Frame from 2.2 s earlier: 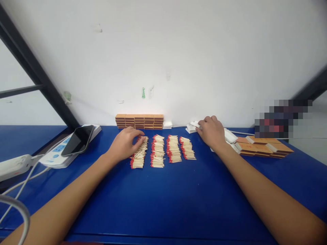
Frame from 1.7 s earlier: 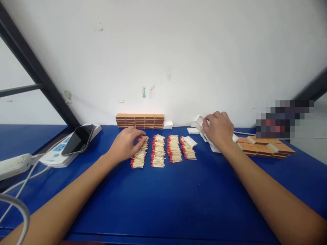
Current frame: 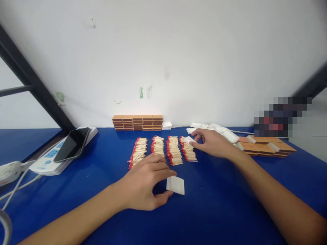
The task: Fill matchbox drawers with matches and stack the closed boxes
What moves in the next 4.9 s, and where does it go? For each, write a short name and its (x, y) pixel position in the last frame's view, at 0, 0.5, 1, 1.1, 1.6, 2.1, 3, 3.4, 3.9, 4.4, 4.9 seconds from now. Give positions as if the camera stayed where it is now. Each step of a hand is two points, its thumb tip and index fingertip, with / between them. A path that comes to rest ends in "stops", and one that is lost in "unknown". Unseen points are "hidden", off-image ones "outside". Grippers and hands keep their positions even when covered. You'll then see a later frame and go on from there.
white matchbox drawer: (175, 185) (174, 186) (167, 161) (165, 157) (161, 151) (163, 154) (162, 152) (161, 152) (164, 154) (161, 150) (161, 151)
white matchbox drawer: (189, 140) (197, 133) stops
left hand: (171, 192)/(179, 177) (170, 199)/(170, 183) (165, 170)/(164, 160) (162, 164)/(162, 153) (157, 156)/(157, 144) (161, 160)/(160, 149) (161, 158)/(159, 147) (161, 158)/(159, 148) (161, 159)/(160, 149) (159, 156)/(158, 145) (160, 157)/(158, 146)
right hand: (191, 142)/(191, 137) (197, 134)/(197, 133) (182, 151)/(182, 153) (181, 151)/(182, 155) (181, 153)/(184, 156) (178, 149)/(179, 153) (178, 153)/(181, 156) (179, 152)/(182, 155) (179, 147)/(179, 151) (178, 155)/(181, 159) (180, 154)/(182, 157)

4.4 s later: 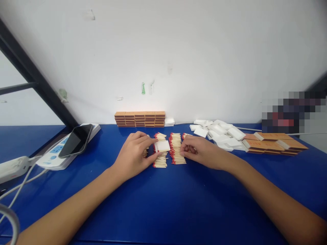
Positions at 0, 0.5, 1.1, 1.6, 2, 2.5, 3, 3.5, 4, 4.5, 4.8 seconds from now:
white matchbox drawer: (162, 146) (163, 147) (163, 147) (163, 148) (164, 148) (163, 148) (164, 149) (164, 149) (168, 152) (164, 147) (165, 149)
left hand: (161, 152)/(160, 142) (162, 153)/(160, 143) (162, 154)/(160, 143) (163, 154)/(160, 144) (163, 155)/(161, 144) (163, 154)/(161, 144) (163, 155)/(161, 144) (163, 155)/(161, 144) (166, 158)/(166, 147) (163, 154)/(161, 143) (163, 155)/(161, 144)
right hand: (180, 152)/(183, 155) (183, 151)/(184, 154) (182, 153)/(185, 156) (182, 153)/(185, 155) (185, 150)/(188, 152) (186, 153)/(189, 155) (183, 153)/(187, 156) (185, 148)/(187, 150) (172, 153)/(172, 153) (185, 160)/(187, 160) (184, 163)/(185, 165)

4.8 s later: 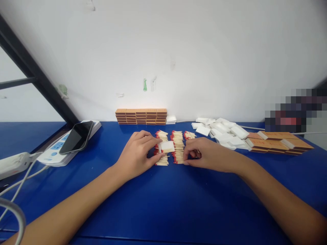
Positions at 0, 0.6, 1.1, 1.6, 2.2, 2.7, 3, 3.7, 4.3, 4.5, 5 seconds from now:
white matchbox drawer: (167, 147) (167, 148) (167, 149) (168, 149) (170, 152) (170, 151) (169, 150) (169, 150) (169, 151) (172, 153) (168, 149)
red-tipped match: (179, 163) (182, 165) (182, 165) (180, 164) (174, 149) (170, 152) hidden hidden hidden hidden hidden
red-tipped match: hidden hidden hidden hidden (184, 165) (184, 165) (184, 165) (180, 163) (179, 157) (173, 153) hidden
left hand: (165, 153)/(163, 142) (165, 154)/(164, 142) (165, 155)/(164, 144) (166, 155)/(165, 144) (167, 158)/(166, 145) (168, 159)/(167, 146) (166, 156)/(165, 144) (166, 157)/(165, 145) (166, 158)/(166, 146) (168, 161)/(167, 148) (166, 156)/(165, 144)
right hand: (186, 161)/(187, 163) (188, 161)/(189, 162) (188, 166)/(186, 165) (187, 165)/(188, 167) (178, 150)/(182, 154) (177, 150)/(177, 153) (189, 162)/(190, 163) (187, 164)/(188, 166) (183, 155)/(187, 159) (180, 153)/(182, 157) (187, 158)/(189, 161)

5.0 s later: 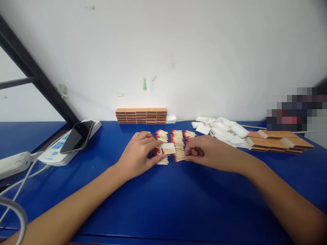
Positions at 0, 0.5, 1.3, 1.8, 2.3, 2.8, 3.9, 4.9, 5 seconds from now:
right hand: (187, 157)/(189, 159) (190, 160)/(189, 164) (183, 153)/(186, 156) (184, 150)/(187, 154) (189, 158)/(190, 162) (189, 156)/(192, 157) (188, 159)/(188, 163) stops

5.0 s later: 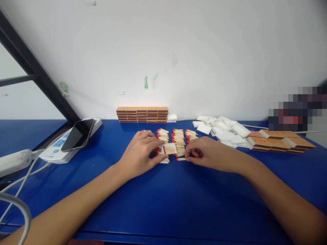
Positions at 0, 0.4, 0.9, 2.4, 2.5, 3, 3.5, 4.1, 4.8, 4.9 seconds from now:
right hand: (191, 159)/(190, 162) (191, 159)/(189, 162) (192, 159)/(190, 164) (189, 156)/(188, 159) (189, 156)/(187, 159) (189, 155)/(188, 159) (186, 156)/(188, 158) (186, 147)/(187, 152) (188, 156)/(189, 159) (189, 157)/(190, 159)

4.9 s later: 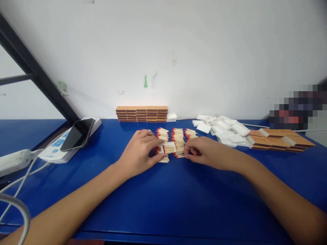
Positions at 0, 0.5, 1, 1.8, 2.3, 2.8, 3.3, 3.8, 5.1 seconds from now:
white matchbox drawer: (169, 147) (169, 147) (169, 148) (173, 153) (169, 146) (169, 147) (169, 147) (170, 148) (169, 146)
right hand: (189, 156)/(190, 158) (190, 157)/(190, 160) (191, 157)/(190, 161) (180, 149)/(180, 152) (189, 155)/(188, 158) (188, 158)/(192, 160) (185, 157)/(187, 158) (183, 151)/(187, 154) (187, 153)/(188, 155)

